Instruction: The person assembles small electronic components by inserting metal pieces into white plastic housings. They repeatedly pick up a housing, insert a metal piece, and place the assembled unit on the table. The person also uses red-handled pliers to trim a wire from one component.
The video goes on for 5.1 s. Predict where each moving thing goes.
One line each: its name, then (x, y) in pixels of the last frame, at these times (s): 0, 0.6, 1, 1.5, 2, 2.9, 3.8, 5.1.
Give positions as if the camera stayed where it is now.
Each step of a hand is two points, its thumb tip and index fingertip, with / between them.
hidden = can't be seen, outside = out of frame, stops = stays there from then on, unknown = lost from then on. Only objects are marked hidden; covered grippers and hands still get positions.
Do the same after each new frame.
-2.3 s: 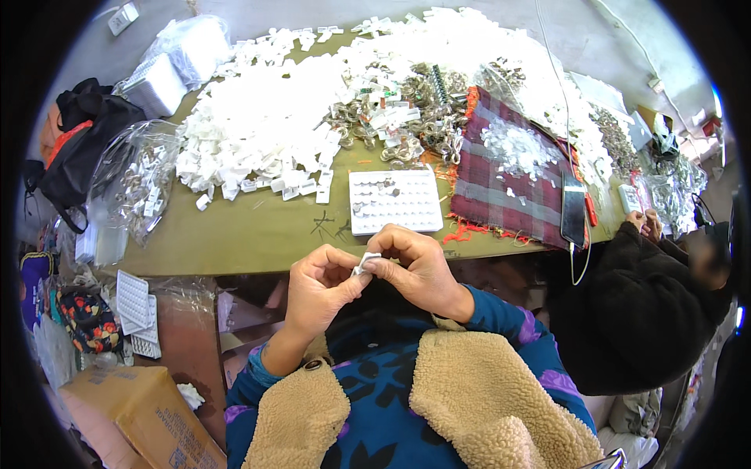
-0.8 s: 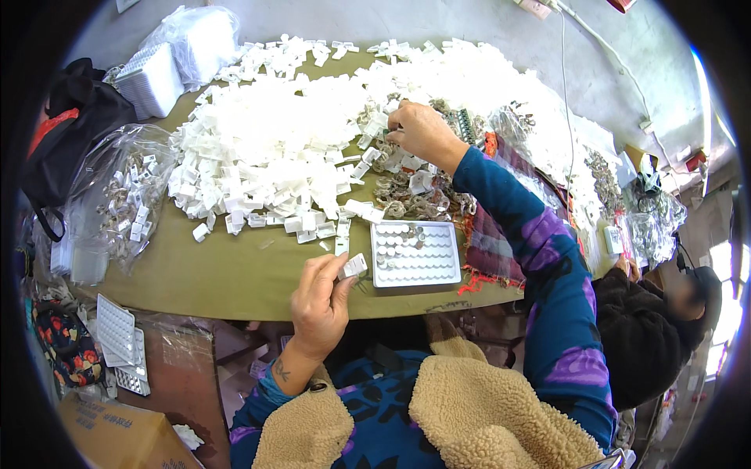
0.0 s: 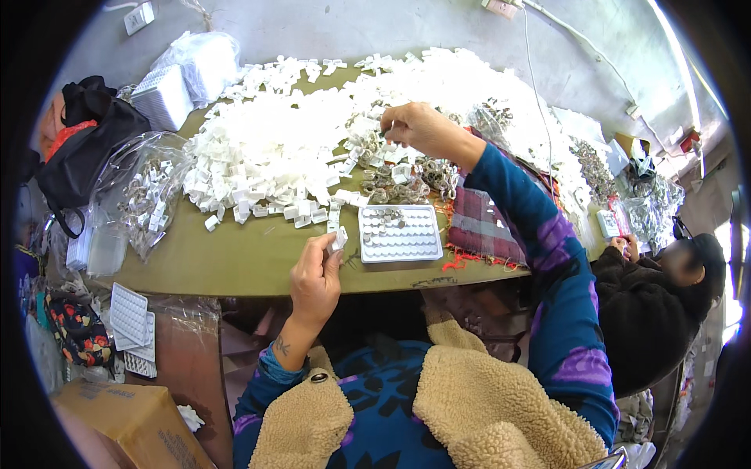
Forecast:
white hinged plastic housing: (339, 239) (344, 241) (344, 241) (334, 235) (361, 272) (411, 306) (363, 286) (366, 286)
small circuit board with coiled wire: hidden hidden hidden (384, 116) (380, 285) (395, 262) (378, 292) (379, 290)
left hand: (337, 251)/(333, 238) (341, 253)/(335, 238) (341, 253)/(336, 237) (335, 248)/(329, 232) (361, 285)/(367, 265) (399, 315)/(406, 299) (363, 299)/(368, 277) (372, 295)/(372, 277)
right hand: (388, 138)/(385, 134) (366, 118)/(359, 117) (364, 107)/(361, 108) (391, 121)/(388, 126) (372, 273)/(358, 272) (405, 255)/(394, 254) (389, 298)/(391, 296) (395, 308)/(401, 286)

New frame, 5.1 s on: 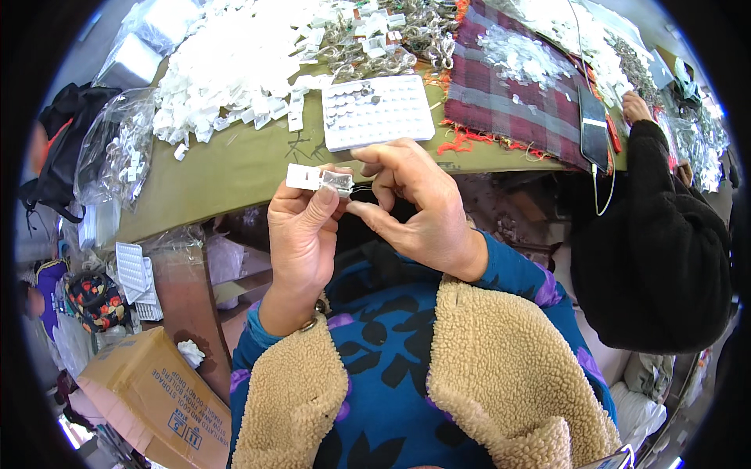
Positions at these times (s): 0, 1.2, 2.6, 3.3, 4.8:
white hinged plastic housing: (318, 179) (345, 178) (343, 175) (343, 171) (332, 168)
small circuit board with coiled wire: (337, 183) (355, 192) (349, 186) (352, 196) (344, 182)
silver button battery: hidden hidden (380, 92) (344, 180) (340, 175)
left hand: (324, 190)/(328, 167) (335, 189)/(355, 172) (338, 185)/(346, 173) (334, 186)/(349, 172) (325, 180)/(341, 168)
right hand: (363, 205)/(362, 174) (377, 186)/(381, 178) (405, 108)/(386, 92) (366, 196)/(347, 181) (353, 175)/(352, 165)

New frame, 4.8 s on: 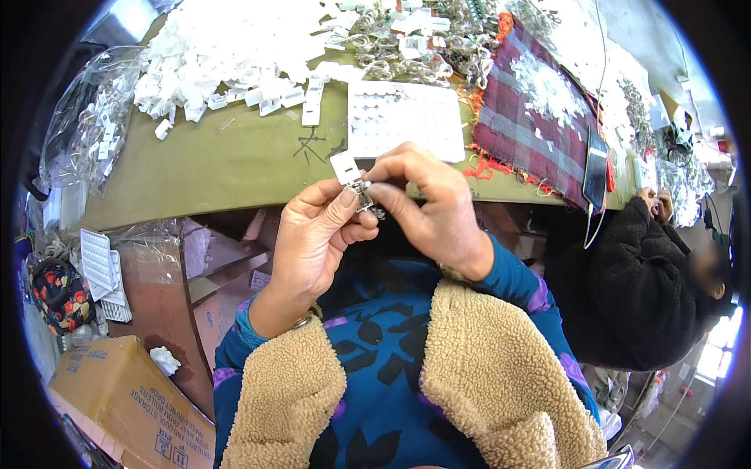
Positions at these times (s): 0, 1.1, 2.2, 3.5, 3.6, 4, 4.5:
white hinged plastic housing: (352, 178) (482, 187) hidden (429, 204) (436, 203) (445, 226) (453, 231)
small clear plastic tab: hidden hidden hidden hidden hidden (538, 134) (509, 156)
left hand: (343, 192)/(360, 178) (454, 167)/(460, 171) (455, 213)/(452, 215) (409, 198)/(425, 195) (418, 196)/(434, 196) (437, 214)/(445, 216) (448, 218)/(455, 220)
right hand: (376, 191)/(379, 180) (479, 244)/(488, 226) (459, 205)/(461, 206) (434, 222)/(449, 209) (440, 223)/(455, 210) (544, 132)/(545, 129) (515, 112)/(520, 115)

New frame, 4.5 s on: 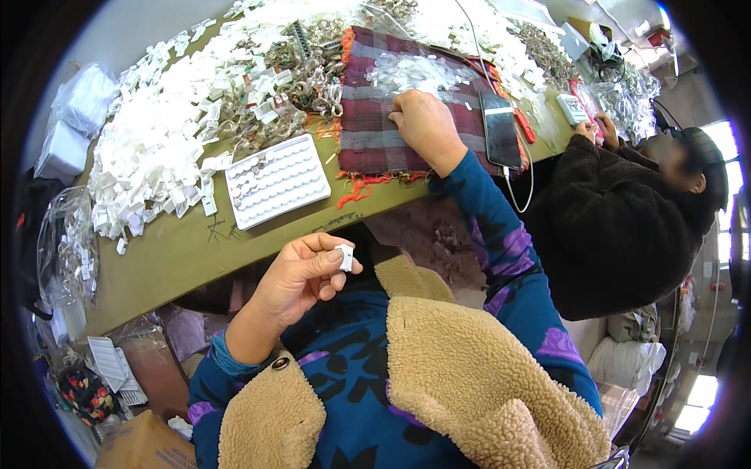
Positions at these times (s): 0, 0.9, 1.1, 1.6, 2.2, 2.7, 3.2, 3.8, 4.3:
white hinged plastic housing: (345, 257) (301, 266) (301, 262) (305, 270) (215, 288) (188, 267) (198, 256) hidden hidden
white hinged plastic housing: (208, 197) (208, 197) (208, 197) (208, 197) (208, 197) (207, 192) (202, 238) (221, 237) (224, 234)
small clear plastic tab: (380, 166) (310, 258) (309, 254) (309, 264) hidden hidden hidden hidden hidden
left hand: (334, 248)/(346, 246) (281, 264)/(303, 250) (282, 260)/(303, 247) (294, 269)/(305, 257) (196, 262)/(216, 277) (186, 248)/(203, 246) (207, 240)/(210, 224) (233, 234)/(220, 217) (236, 232)/(221, 215)
right hand: (392, 116)/(400, 116) (315, 257)/(315, 253) (316, 253)/(317, 246) (317, 263)/(316, 261) (219, 188)/(215, 187) (220, 176)/(216, 177) (223, 174)/(222, 169) (203, 115)/(217, 103) (233, 118)/(231, 109)

